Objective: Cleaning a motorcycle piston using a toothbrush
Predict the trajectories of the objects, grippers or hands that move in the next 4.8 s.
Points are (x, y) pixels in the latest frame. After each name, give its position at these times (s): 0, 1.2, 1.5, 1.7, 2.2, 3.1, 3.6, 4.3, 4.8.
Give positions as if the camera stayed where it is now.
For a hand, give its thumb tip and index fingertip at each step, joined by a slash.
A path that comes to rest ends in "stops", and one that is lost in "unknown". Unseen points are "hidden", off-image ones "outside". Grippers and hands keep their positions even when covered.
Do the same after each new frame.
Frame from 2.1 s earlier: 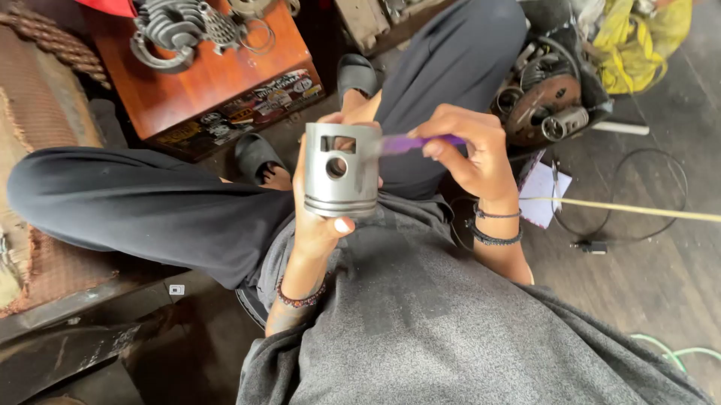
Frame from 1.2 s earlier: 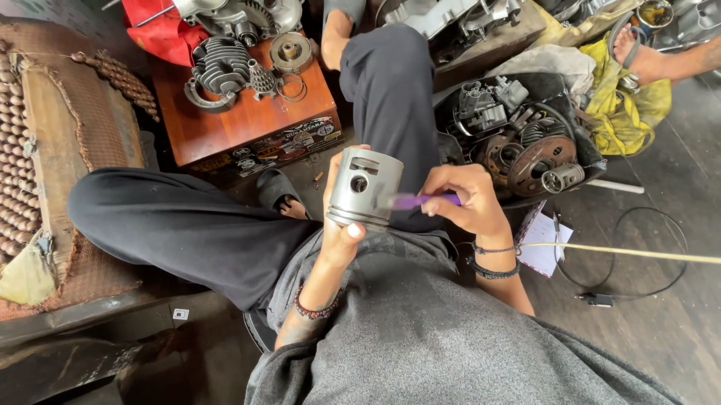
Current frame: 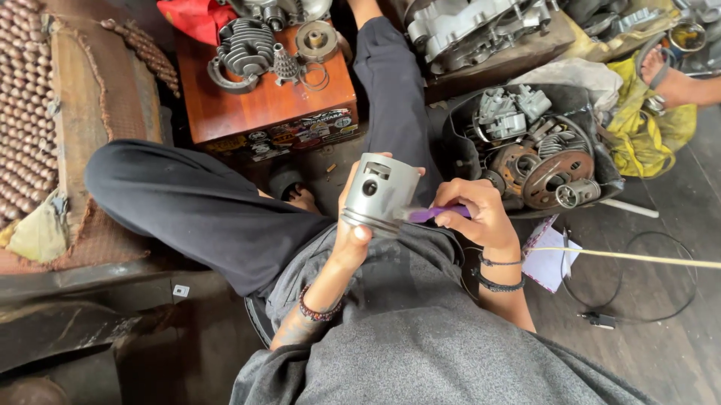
silver motorcycle piston: (380, 196) (378, 212) (379, 215) (374, 211) (380, 212) (382, 209) (383, 211) (415, 216) (412, 217)
purple toothbrush: (433, 213) (428, 226) (424, 235) (431, 209) (427, 232) (432, 223) (438, 214) (477, 208) (622, 167)
left hand: (363, 242)/(391, 156) (367, 259)/(398, 168) (365, 261)/(395, 168) (360, 256)/(387, 165) (367, 258)/(391, 168) (369, 255)/(393, 163) (373, 256)/(391, 165) (399, 264)/(428, 167) (396, 265)/(427, 170)
right hand: (434, 214)/(438, 211) (428, 232)/(423, 224) (423, 241)/(422, 238) (438, 214)/(434, 214) (426, 237)/(424, 233) (438, 224)/(433, 223) (442, 218)/(439, 217) (483, 212)/(479, 208) (630, 177)/(587, 176)

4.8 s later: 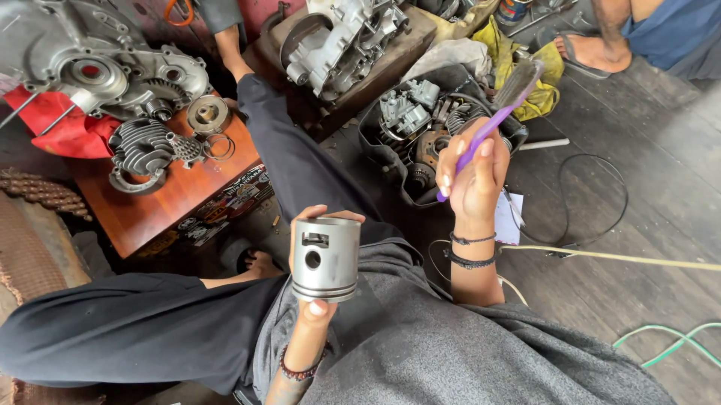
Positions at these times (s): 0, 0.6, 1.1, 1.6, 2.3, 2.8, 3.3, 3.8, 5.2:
silver motorcycle piston: (326, 259) (319, 255) (318, 255) (314, 255) (309, 258) (288, 269) (262, 266) (267, 281) (279, 279)
purple toothbrush: (484, 134) (375, 226) (376, 239) (371, 234) (366, 240) (458, 127) (340, 242) (338, 227) (347, 258)
left hand: (324, 314)/(326, 206) (330, 306)/(306, 205) (333, 304)/(302, 207) (325, 301)/(301, 205) (329, 307)/(294, 209) (286, 334)/(280, 217) (264, 316)/(237, 215) (244, 343)/(263, 214) (238, 328)/(298, 237)
right hand: (494, 140)/(463, 151) (379, 222)/(379, 227) (378, 242)/(379, 242) (376, 233)/(376, 234) (369, 242)/(374, 240) (467, 126)/(450, 133) (338, 251)/(341, 244) (338, 237)/(344, 234) (342, 265)/(350, 248)

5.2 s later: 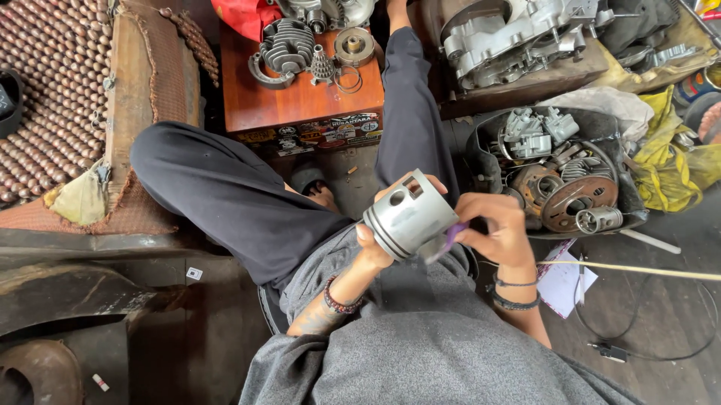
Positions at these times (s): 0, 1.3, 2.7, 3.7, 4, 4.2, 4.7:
silver motorcycle piston: (410, 215) (410, 219) (401, 214) (401, 219) (403, 223) (406, 224) (395, 217)
purple toothbrush: (451, 235) (431, 247) (454, 225) (441, 238) (464, 228) (511, 190) (522, 176)
left hand: (363, 233)/(438, 191) (409, 226)/(451, 195) (344, 221)/(444, 191) (343, 236)/(435, 194) (353, 236)/(433, 199) (388, 230)/(451, 201) (354, 227)/(427, 181)
right hand: (446, 239)/(455, 229) (431, 252)/(436, 237) (447, 231)/(452, 225) (432, 245)/(443, 239) (459, 233)/(462, 223) (516, 195)/(496, 197) (502, 244)/(485, 254)

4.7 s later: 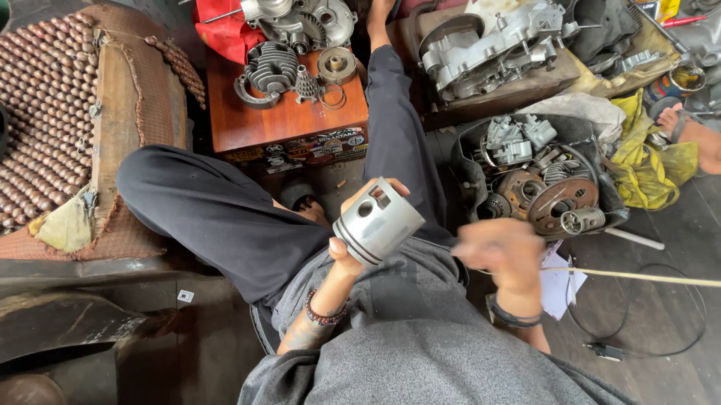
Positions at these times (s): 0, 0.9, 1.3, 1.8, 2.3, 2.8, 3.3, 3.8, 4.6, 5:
silver motorcycle piston: (377, 223) (371, 204) (373, 210) (380, 202) (390, 206) (409, 206) (402, 209) (393, 210) (404, 214) (405, 214)
purple toothbrush: (499, 177) (517, 153) (534, 144) (562, 139) (452, 185) (448, 220) (526, 208) (583, 210) (567, 215) (475, 203)
left hand: (337, 235)/(407, 187) (346, 244)/(388, 168) (351, 241)/(384, 167) (372, 238)/(372, 154) (383, 245)/(381, 151) (422, 260)/(398, 158) (409, 258)/(393, 159) (396, 260)/(386, 161) (409, 268)/(397, 161) (414, 268)/(397, 165)
right hand: (483, 244)/(469, 255) (517, 184)/(499, 178) (547, 183)/(546, 170) (578, 189)/(589, 171) (487, 188)/(470, 188) (469, 211)/(461, 204) (529, 238)/(505, 196) (534, 210)/(515, 208) (542, 181)/(514, 207) (496, 170)/(479, 205)

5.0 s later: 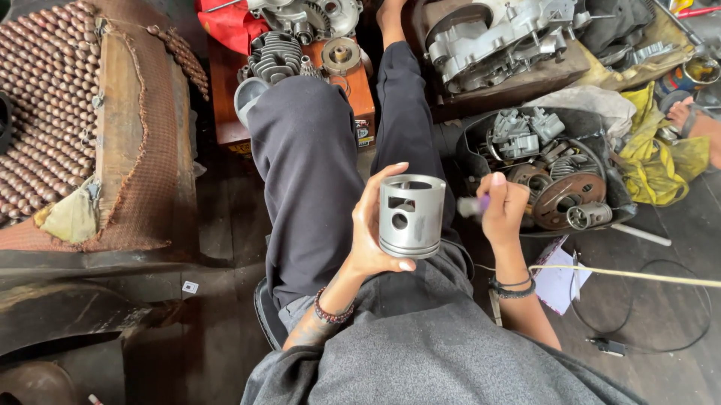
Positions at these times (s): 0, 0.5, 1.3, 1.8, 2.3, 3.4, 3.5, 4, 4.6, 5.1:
silver motorcycle piston: (410, 216) (402, 215) (396, 222) (379, 204) (356, 185) (380, 193) (376, 192) (386, 196) (407, 205) (400, 204)
purple toothbrush: (480, 204) (444, 233) (499, 185) (471, 160) (502, 219) (480, 220) (481, 218) (497, 222) (493, 220) (563, 188)
left hand: (418, 271)/(402, 164) (416, 273)/(392, 165) (407, 281)/(383, 168) (418, 231)/(334, 174) (358, 183)/(349, 184) (383, 199)/(388, 194) (384, 197)/(388, 192) (398, 200)/(405, 194) (418, 211)/(427, 201) (401, 206)/(413, 192)
right hand: (502, 171)/(483, 205) (465, 193)/(452, 228) (514, 179)/(490, 207) (511, 193)/(512, 182) (590, 263)/(566, 237) (583, 226)/(523, 226) (584, 223)/(524, 224) (617, 226)/(552, 229) (575, 222)/(560, 222) (658, 210)/(630, 201)

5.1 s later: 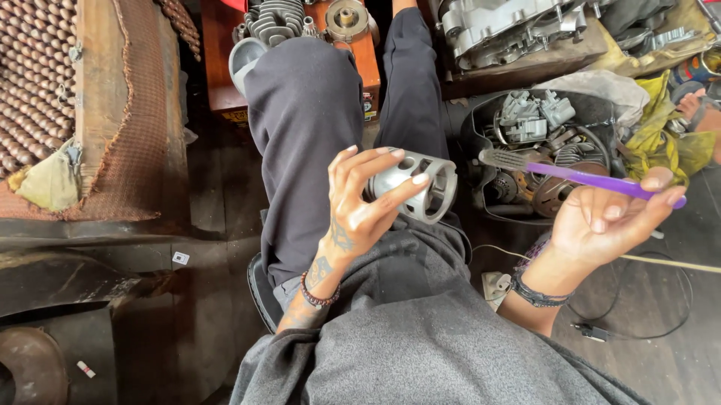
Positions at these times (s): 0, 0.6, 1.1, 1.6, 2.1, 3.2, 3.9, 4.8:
silver motorcycle piston: (409, 186) (410, 194) (420, 203) (433, 208) (436, 208) (513, 213) (491, 215) (497, 220)
purple toothbrush: (580, 177) (536, 214) (560, 203) (549, 193) (543, 194) (619, 224) (602, 231) (586, 234)
left hand: (409, 188)/(424, 174) (401, 205)/(411, 173) (417, 211)/(426, 185) (420, 212)/(444, 192) (434, 210)/(450, 195) (491, 226)/(516, 211) (472, 229)/(493, 211) (474, 238)/(497, 227)
right hand: (682, 205)/(652, 193) (624, 236)/(597, 219) (614, 207)/(620, 199) (584, 186)/(597, 179) (569, 185)/(586, 171) (662, 233)/(687, 217) (654, 249)/(646, 234) (616, 254)/(582, 232)

